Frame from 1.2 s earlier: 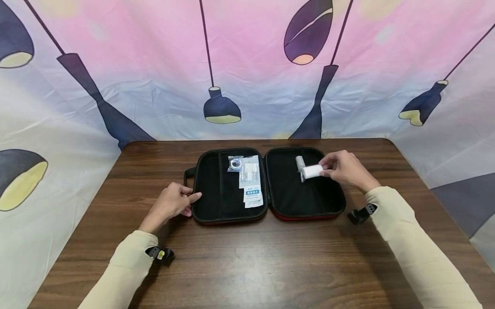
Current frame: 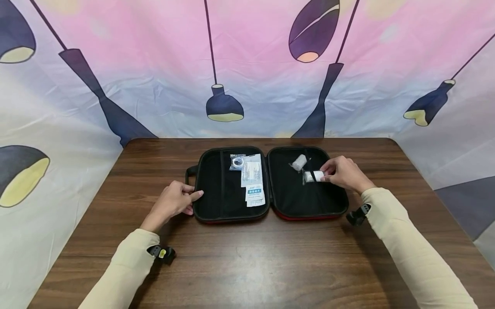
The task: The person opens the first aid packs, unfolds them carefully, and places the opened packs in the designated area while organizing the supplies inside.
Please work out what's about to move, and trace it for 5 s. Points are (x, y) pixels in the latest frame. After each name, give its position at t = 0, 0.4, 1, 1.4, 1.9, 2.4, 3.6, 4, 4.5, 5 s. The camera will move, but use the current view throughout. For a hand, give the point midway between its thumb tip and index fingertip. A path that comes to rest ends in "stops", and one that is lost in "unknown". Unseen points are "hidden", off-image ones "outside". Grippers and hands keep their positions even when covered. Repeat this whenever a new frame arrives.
tape roll in clear wrapper: (237, 162) (237, 162) (237, 162) (237, 162) (237, 162) (237, 162) (237, 165) (242, 160) (266, 153) (301, 161)
right hand: (316, 176) (320, 176) (313, 172) (296, 163) (267, 160) (241, 159) (231, 164) (237, 160) (261, 154) (298, 161)

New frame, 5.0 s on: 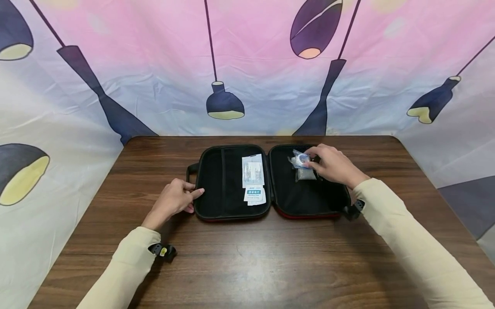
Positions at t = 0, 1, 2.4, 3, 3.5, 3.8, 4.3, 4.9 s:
tape roll in clear wrapper: (302, 160) (333, 181) (313, 191) stops
left hand: (192, 189) (192, 189) (192, 189) (193, 188) (201, 179) (217, 175) (231, 174) (240, 175)
right hand: (299, 159) (331, 182) (315, 188) (326, 180) (335, 179) (336, 181) stops

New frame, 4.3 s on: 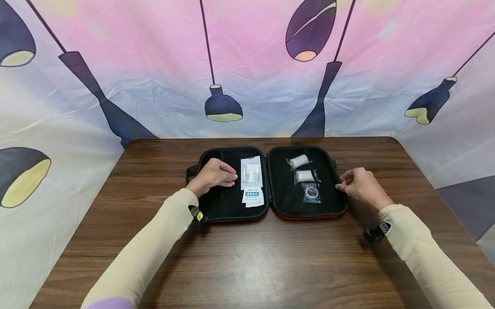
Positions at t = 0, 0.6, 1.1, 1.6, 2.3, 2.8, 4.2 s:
large flat white dressing packet: (251, 173) (253, 171) (252, 171) (251, 170) (220, 163) (205, 166) (228, 169)
left hand: (230, 176) (239, 177) (239, 177) (235, 172) (203, 165) (189, 167) (211, 169)

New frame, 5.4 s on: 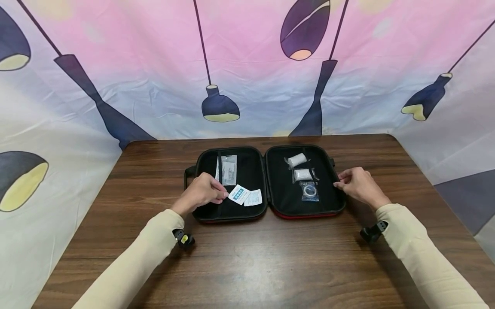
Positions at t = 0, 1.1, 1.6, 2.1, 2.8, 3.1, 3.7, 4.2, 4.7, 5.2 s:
blue-labeled wipe sachet: (238, 195) (234, 187) (210, 184) (208, 186) (225, 189) stops
left hand: (220, 196) (216, 190) (193, 188) (191, 189) (208, 193) (205, 193) (227, 194) (238, 195) (239, 197) (236, 193)

